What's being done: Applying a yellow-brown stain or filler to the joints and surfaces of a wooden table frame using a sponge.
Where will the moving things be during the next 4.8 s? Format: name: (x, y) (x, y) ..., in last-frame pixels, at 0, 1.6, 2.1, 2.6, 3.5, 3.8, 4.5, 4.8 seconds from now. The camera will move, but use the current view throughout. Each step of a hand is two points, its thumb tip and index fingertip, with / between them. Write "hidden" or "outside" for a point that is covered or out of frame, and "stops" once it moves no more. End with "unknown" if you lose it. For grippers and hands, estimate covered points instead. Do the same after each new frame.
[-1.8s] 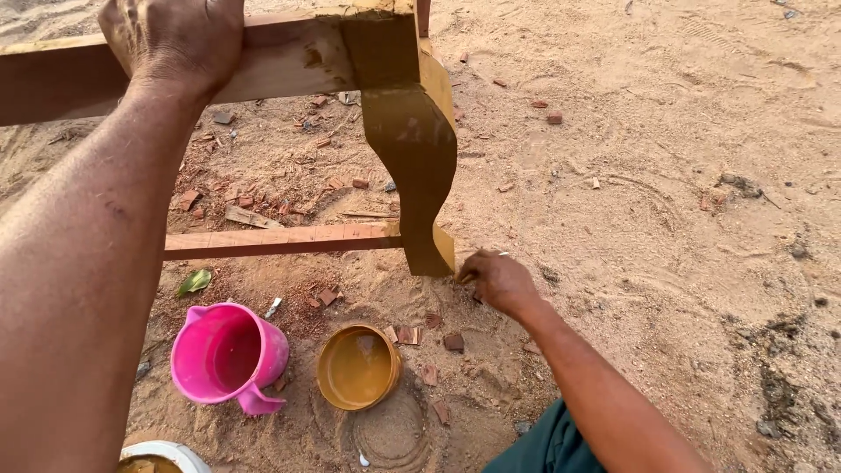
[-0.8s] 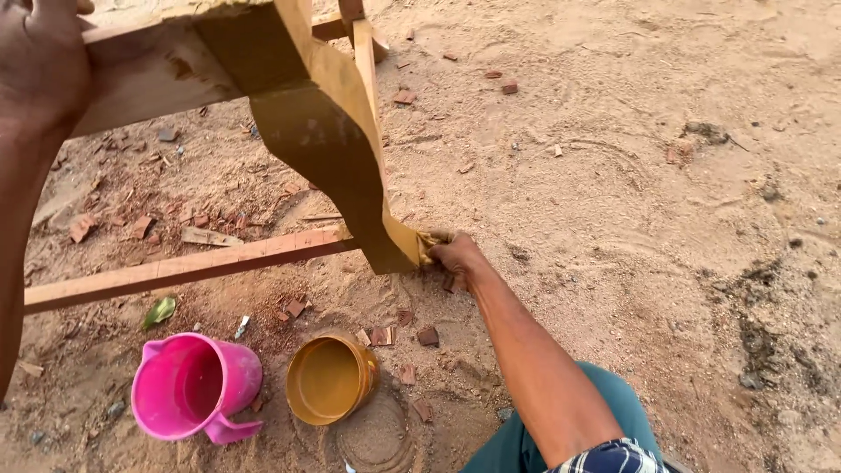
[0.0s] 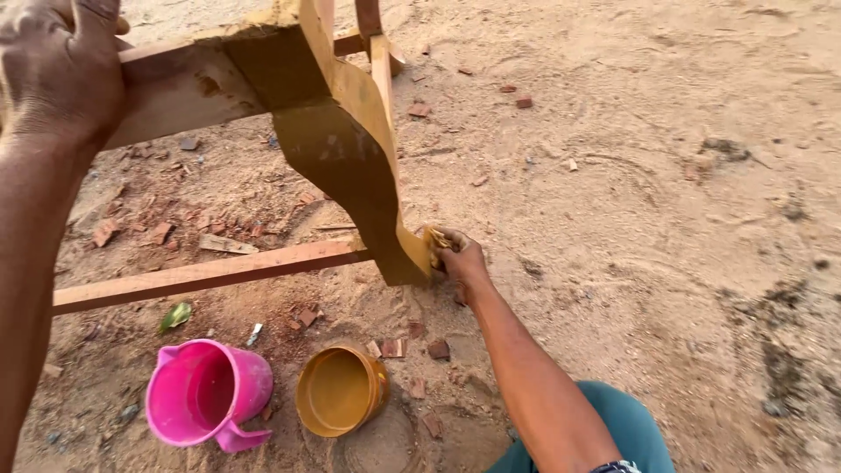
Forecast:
small yellow-brown stained sponge: (435, 244) (436, 242) (429, 278) (432, 266) (394, 251) (388, 254) (423, 262) (434, 256)
right hand: (436, 249)/(438, 227) (442, 248)/(440, 226) (433, 274)/(423, 262) (436, 269)/(442, 256) (404, 249)/(404, 241) (395, 254)/(393, 246) (431, 262)/(425, 260) (439, 260)/(436, 254)

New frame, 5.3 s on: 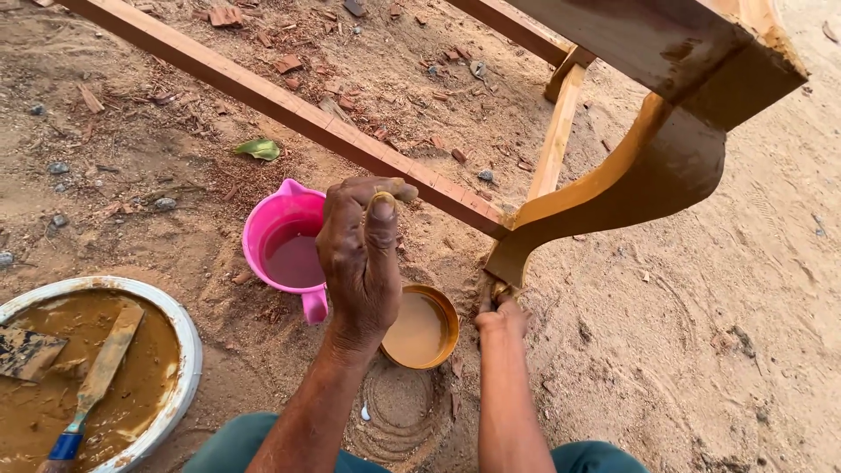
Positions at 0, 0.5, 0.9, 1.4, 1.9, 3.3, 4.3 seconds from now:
small yellow-brown stained sponge: (499, 292) (495, 283) (519, 302) (512, 311) (481, 272) (484, 275) (496, 270)
left hand: (378, 203)/(396, 199) (384, 199)/(401, 199) (391, 203)/(407, 203) (386, 192)/(405, 193) (391, 189)/(410, 190) (393, 190)/(409, 192) (404, 192)/(420, 192)
right hand: (508, 290)/(503, 282) (502, 294)/(509, 285) (542, 329)/(538, 301) (531, 312)/(527, 318) (494, 273)/(487, 271) (498, 277)/(494, 269) (492, 270)/(510, 275)

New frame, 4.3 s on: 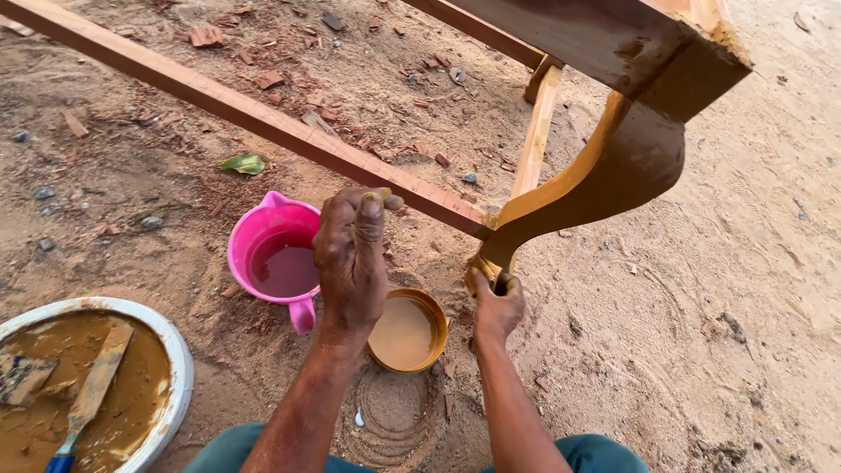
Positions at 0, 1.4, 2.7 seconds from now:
small yellow-brown stained sponge: (480, 273) (491, 342) (493, 286)
left hand: (367, 201)/(387, 200) (360, 192)/(388, 192) (318, 181)/(364, 171)
right hand: (475, 274)/(494, 278) (513, 330)/(518, 324) (504, 307)/(503, 282)

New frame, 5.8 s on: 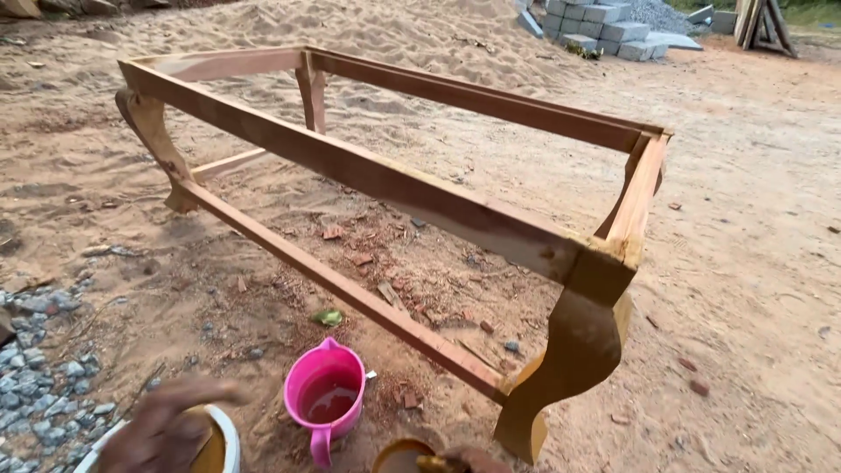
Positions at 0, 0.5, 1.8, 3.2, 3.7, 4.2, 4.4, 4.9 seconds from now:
small yellow-brown stained sponge: (481, 406) (513, 367) (415, 181) (358, 152) (538, 245) (557, 208) (468, 192) (315, 126)
left hand: (198, 423)/(226, 389) (243, 258)/(283, 265) (242, 297)/(278, 300) unknown

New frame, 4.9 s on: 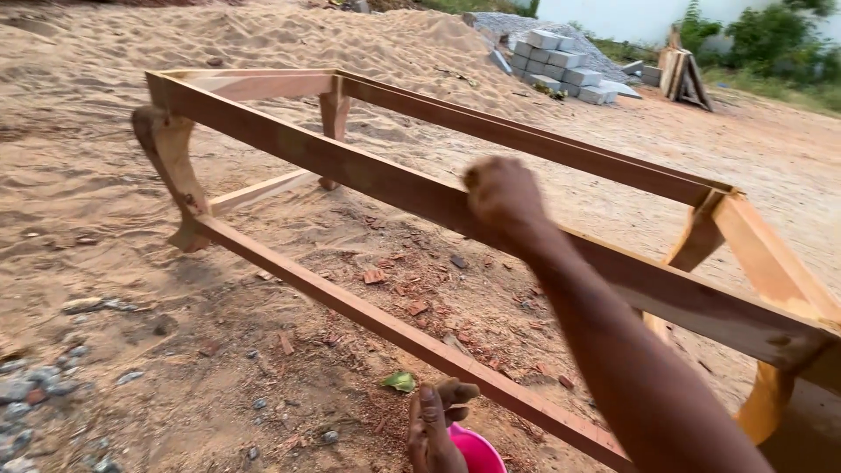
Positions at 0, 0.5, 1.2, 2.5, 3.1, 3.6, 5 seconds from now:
small yellow-brown stained sponge: (472, 177) (426, 131) (536, 194) (723, 317) (461, 213) (400, 178) (361, 167)
left hand: (422, 391)/(455, 388) (417, 390)/(454, 385) (415, 388)/(451, 379) (385, 391)/(431, 378) (380, 390)/(417, 379) (379, 388)/(421, 376) (370, 381)/(411, 370)
right hand: (479, 181)/(477, 205) (429, 137)/(423, 129) (537, 200)/(522, 201) (760, 354)/(721, 326) (468, 215)/(459, 216) (406, 178)/(406, 178) (360, 165)/(367, 168)

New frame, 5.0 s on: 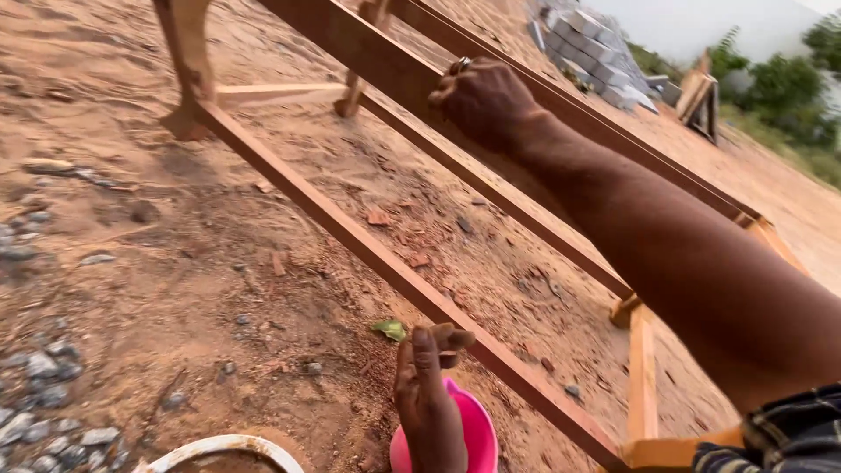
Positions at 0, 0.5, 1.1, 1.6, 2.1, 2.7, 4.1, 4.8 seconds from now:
small yellow-brown stained sponge: (442, 100) (725, 307) (682, 260) (825, 309) (596, 159) outside outside outside
left hand: (416, 336)/(454, 334) (417, 345)/(457, 342) (416, 353)/(448, 348) (417, 343)/(450, 337) (418, 335)/(448, 335) (415, 335)/(449, 335) (438, 349)/(464, 345) (427, 364)/(455, 352)
right hand: (442, 97)/(447, 104) (759, 336)/(716, 316) (691, 278)/(672, 271) (831, 338)/(802, 333) (605, 158)/(612, 156) outside outside outside

